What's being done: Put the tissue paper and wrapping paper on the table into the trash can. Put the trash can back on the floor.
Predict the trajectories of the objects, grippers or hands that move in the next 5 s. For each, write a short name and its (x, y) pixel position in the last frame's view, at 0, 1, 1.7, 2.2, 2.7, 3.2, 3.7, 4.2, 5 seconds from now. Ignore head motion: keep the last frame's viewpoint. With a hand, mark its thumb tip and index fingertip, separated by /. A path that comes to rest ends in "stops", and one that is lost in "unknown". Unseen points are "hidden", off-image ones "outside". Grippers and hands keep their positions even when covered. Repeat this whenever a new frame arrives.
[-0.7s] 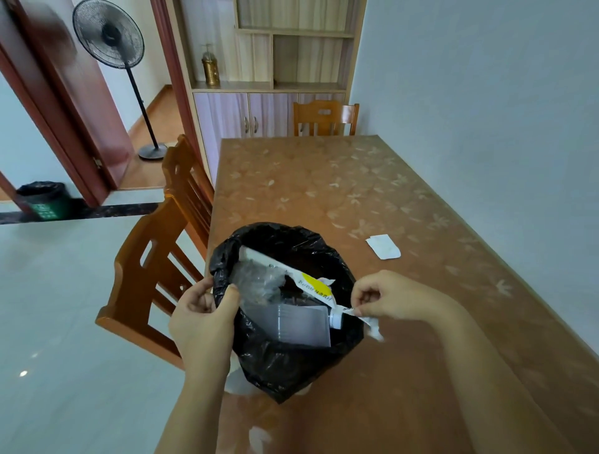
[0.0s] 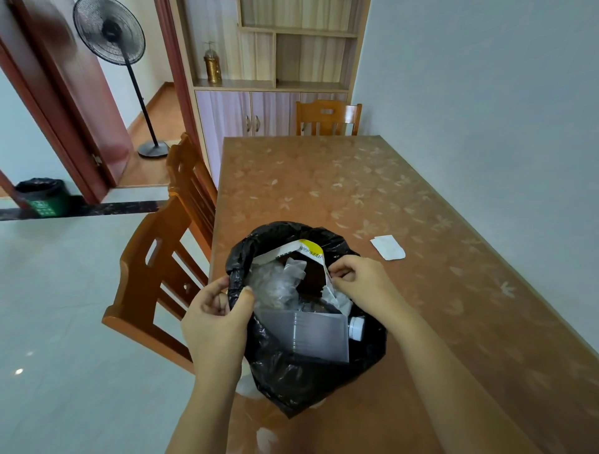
trash can with black liner: (304, 312) (347, 227) (347, 222) (335, 251) (311, 315) (261, 342) outside hidden outside
white and yellow wrapping paper: (307, 250) (319, 218) stops
folded white tissue paper: (387, 247) (389, 242) (386, 253) (392, 256) (339, 282) (103, 441) stops
left hand: (244, 285)/(231, 273) (313, 215)/(305, 207) (309, 212)/(299, 205) (289, 238)/(277, 230) (255, 295)/(238, 284) (194, 338)/(174, 328) outside unknown
right hand: (334, 278)/(326, 271) (394, 251)/(394, 246) (388, 258)/(389, 259) (397, 261)/(399, 258) (347, 284)/(344, 283) (305, 295)/(299, 287) (148, 437)/(140, 423) outside outside

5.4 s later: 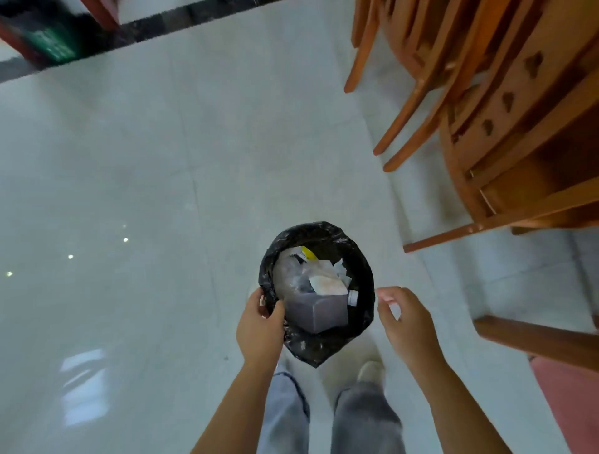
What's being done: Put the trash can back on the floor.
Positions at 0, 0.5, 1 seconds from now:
trash can with black liner: (316, 289) (336, 289) (337, 292)
left hand: (280, 298)/(273, 285) (313, 305)/(302, 295) (312, 314)/(301, 306)
right hand: (379, 299)/(374, 290) (362, 309)/(362, 300) (353, 307)/(352, 299)

